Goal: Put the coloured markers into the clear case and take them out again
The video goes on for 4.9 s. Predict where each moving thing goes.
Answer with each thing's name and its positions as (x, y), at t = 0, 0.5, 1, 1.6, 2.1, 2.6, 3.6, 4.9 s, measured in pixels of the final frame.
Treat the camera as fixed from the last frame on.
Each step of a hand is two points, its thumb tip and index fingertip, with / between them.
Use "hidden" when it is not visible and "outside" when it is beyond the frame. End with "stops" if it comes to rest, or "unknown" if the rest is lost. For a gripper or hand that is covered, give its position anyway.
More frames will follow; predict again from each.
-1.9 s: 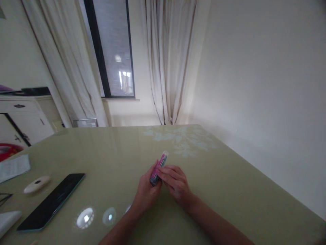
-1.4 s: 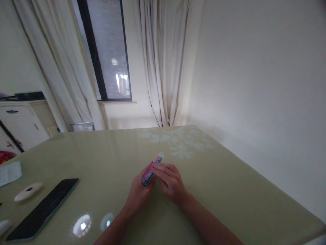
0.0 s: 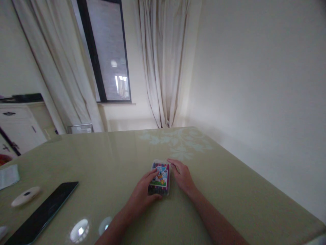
clear plastic marker case: (160, 178) (164, 174) (198, 157) (199, 157) (199, 157) (198, 157) (147, 179) (157, 181)
left hand: (160, 196)/(159, 172) (149, 173)/(147, 166) (147, 170)/(143, 181) (153, 187)/(147, 195) (151, 188)/(147, 195) (151, 187)/(150, 195) (156, 190)/(158, 170) (157, 196)/(162, 170)
right hand: (172, 164)/(166, 160) (154, 189)/(155, 172) (194, 163)/(190, 154) (160, 186)/(159, 189) (183, 157)/(185, 166) (196, 157)/(205, 156) (159, 177)/(157, 171) (169, 167)/(166, 165)

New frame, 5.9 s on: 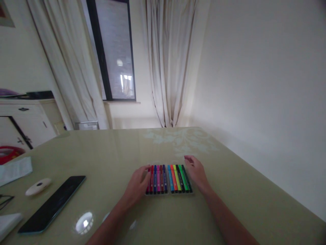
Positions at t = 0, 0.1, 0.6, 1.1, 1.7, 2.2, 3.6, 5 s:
clear plastic marker case: (169, 180) (171, 181) (187, 190) (188, 189) (186, 187) stops
pair of magenta and red markers: (150, 180) (150, 180) (168, 187) (176, 180) (137, 172) (129, 176) stops
pair of dark blue and pink markers: (157, 179) (157, 179) (157, 179) (157, 179) (157, 179) (175, 188) hidden (131, 177)
brown marker: (162, 179) (162, 179) (162, 179) (162, 179) (162, 179) (162, 179) (178, 187) (169, 181)
dark purple marker: (165, 179) (165, 179) (165, 179) (165, 179) (165, 179) (165, 179) (182, 188) (169, 186)
left hand: (149, 173)/(151, 168) (160, 184)/(159, 175) (172, 209)/(171, 178) (173, 209)/(166, 172) (138, 174)/(143, 166) (161, 187)/(162, 177) unknown
right hand: (186, 160)/(183, 157) (182, 162)/(178, 160) (169, 171)/(166, 174) (177, 158)/(179, 168) (179, 160)/(175, 165) (171, 168)/(171, 174) (179, 163)/(178, 170) (173, 163)/(175, 173)

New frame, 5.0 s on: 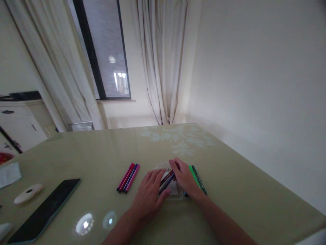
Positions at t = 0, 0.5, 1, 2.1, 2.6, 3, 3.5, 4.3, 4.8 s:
clear plastic marker case: (182, 182) (182, 182) (182, 182) (177, 181) (177, 182) (177, 179) stops
brown marker: (166, 178) (140, 171) (137, 170) (132, 174) stops
dark purple marker: (167, 183) (134, 171) hidden (126, 182) stops
light blue marker: (190, 192) (190, 192) (182, 183) (167, 185) (141, 171) (139, 174) (136, 178) stops
orange marker: (193, 193) (193, 193) (187, 186) (165, 180) (141, 168) (133, 174) stops
pair of yellow and black markers: hidden (192, 185) (192, 185) hidden (187, 179) (189, 186) (190, 182) (170, 183) (127, 163)
left hand: (168, 189)/(167, 172) (135, 175)/(142, 164) (138, 174)/(143, 165) (167, 189)/(166, 171) (136, 174)/(141, 166) (152, 177)/(151, 169) (170, 198)/(172, 185) (168, 188)/(168, 177) (126, 168)/(129, 165)
right hand: (170, 160)/(173, 169) (183, 154)/(181, 161) (174, 162)/(177, 169) (168, 161)/(171, 172) (179, 156)/(180, 163) (176, 162)/(179, 166) (177, 156)/(182, 163) (166, 166)/(171, 178) (185, 156)/(187, 163)

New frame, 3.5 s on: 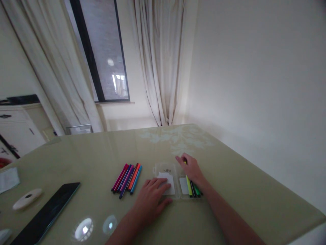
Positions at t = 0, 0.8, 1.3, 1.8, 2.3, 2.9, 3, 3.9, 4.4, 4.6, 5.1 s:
pair of magenta and red markers: (121, 178) (121, 178) (121, 178) (121, 178) (121, 178) (121, 178) (121, 178) (121, 178) (121, 178) (121, 178) (126, 164)
light blue marker: (136, 180) (136, 180) (136, 180) (136, 180) (136, 180) (136, 180) (136, 180) (136, 180) (135, 180) (138, 175) (138, 172)
orange marker: (134, 177) (134, 177) (134, 177) (134, 177) (134, 177) (134, 177) (134, 177) (134, 177) (137, 169) (137, 167) (139, 164)
pair of yellow and black markers: (190, 183) (170, 184) (127, 165) (119, 166) (116, 173) stops
pair of green markers: (197, 190) (197, 190) (197, 190) (193, 184) (190, 184) (176, 176) (157, 180) (111, 174) stops
left hand: (170, 200)/(172, 186) (169, 190)/(168, 179) (126, 170)/(128, 167) (129, 168)/(125, 168) (172, 201)/(172, 181) (172, 198)/(167, 170) (164, 184)/(161, 166) (117, 168)/(114, 166) (142, 188)/(142, 168) (145, 178)/(142, 164) (140, 174)/(139, 167)
right hand: (177, 157)/(182, 164) (165, 168)/(171, 179) (185, 157)/(186, 164) (181, 162)/(185, 167) (177, 159)/(183, 165) (178, 145)/(185, 157) (161, 152)/(167, 164) (163, 168)/(164, 167) (169, 171)/(163, 165) (171, 172)/(163, 166) (171, 167)/(166, 161)

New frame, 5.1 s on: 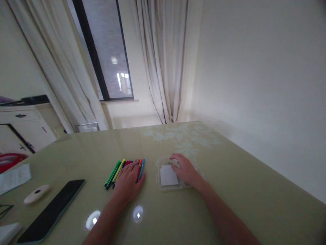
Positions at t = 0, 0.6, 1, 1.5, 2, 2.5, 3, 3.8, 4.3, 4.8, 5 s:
clear plastic marker case: (181, 173) (181, 173) (180, 173) (178, 173) (185, 168) (199, 162) stops
pair of magenta and red markers: (126, 164) (127, 163) (125, 166) (122, 169) (122, 169) (122, 169) (126, 164) (123, 166) (119, 169) stops
light blue marker: (141, 170) (143, 170) (143, 171) (144, 171) (146, 161) (157, 169) (155, 174) (153, 174) (137, 172) (149, 185) (149, 188)
orange marker: (140, 163) (140, 166) (140, 166) (140, 165) (140, 165) (140, 165) (138, 170) (138, 170) (130, 172) stops
pair of yellow and black markers: (119, 171) (119, 171) (119, 171) (119, 171) (119, 171) (119, 171) (122, 164) stops
light blue marker cap: hidden hidden hidden (147, 162) (152, 152) (170, 165) (168, 166) (166, 170) (182, 150) (172, 163) (172, 163)
left hand: (143, 173)/(142, 166) (145, 175)/(140, 177) (146, 175)/(141, 176) (145, 175)/(142, 179) (143, 167)/(142, 170) (151, 172)/(150, 174) (144, 169)/(137, 165) (146, 176)/(145, 162) (148, 170)/(147, 172) (158, 186)/(160, 183) (158, 185)/(158, 184)
right hand: (175, 166)/(170, 159) (179, 160)/(175, 157) (179, 161)/(177, 160) (177, 160)/(175, 160) (182, 166)/(174, 161) (173, 159)/(169, 156) (163, 168)/(163, 169) (162, 173)/(160, 169) (177, 153)/(175, 154) (173, 163)/(171, 164) (174, 163)/(172, 164)

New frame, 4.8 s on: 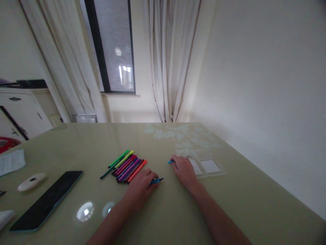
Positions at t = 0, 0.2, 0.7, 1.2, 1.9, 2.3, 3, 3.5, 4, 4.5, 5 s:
brown marker: (134, 170) (134, 170) (134, 170) (134, 170) (134, 170) (139, 167) (153, 172) (146, 180) (148, 185) stops
dark purple marker: (130, 171) (130, 171) (130, 171) (130, 171) (130, 171) (130, 171) (130, 171) (130, 171) (130, 171) (136, 167) (145, 171)
light blue marker: (153, 182) (154, 186) (154, 187) (154, 187) (154, 187) (154, 187) (154, 187) (154, 187) (156, 186) (154, 192) (154, 192)
orange marker: (137, 171) (137, 171) (150, 171) (139, 166) (147, 183) (147, 186) (147, 186) (147, 186) (150, 186) (150, 189) (150, 189)
orange marker cap: (145, 162) (145, 162) (156, 167) (176, 156) (173, 162) (171, 165) (171, 165) (171, 164) (171, 164) (171, 164) hidden
brown marker cap: hidden hidden hidden hidden hidden (143, 162) (161, 170) (176, 156) (173, 166) (172, 165) hidden
dark purple marker cap: hidden hidden hidden hidden hidden hidden hidden hidden hidden (141, 162) (154, 166)
left hand: (156, 183)/(158, 181) (157, 182)/(156, 181) (146, 171)/(146, 173) (144, 165)/(145, 169) (153, 177)/(152, 179) (136, 169)/(136, 170) (156, 175)/(148, 175) (147, 172)/(145, 172) (155, 187)/(150, 185) (134, 169)/(133, 169) (144, 172)/(145, 172)
right hand: (172, 162)/(170, 163) (173, 162)/(171, 162) (160, 170)/(156, 166) (174, 156)/(173, 158) (173, 162)/(173, 162) (172, 165)/(170, 165) (163, 166)/(159, 166) (175, 156)/(174, 155) (172, 167)/(171, 167) (173, 164)/(171, 165) (160, 171)/(157, 166)

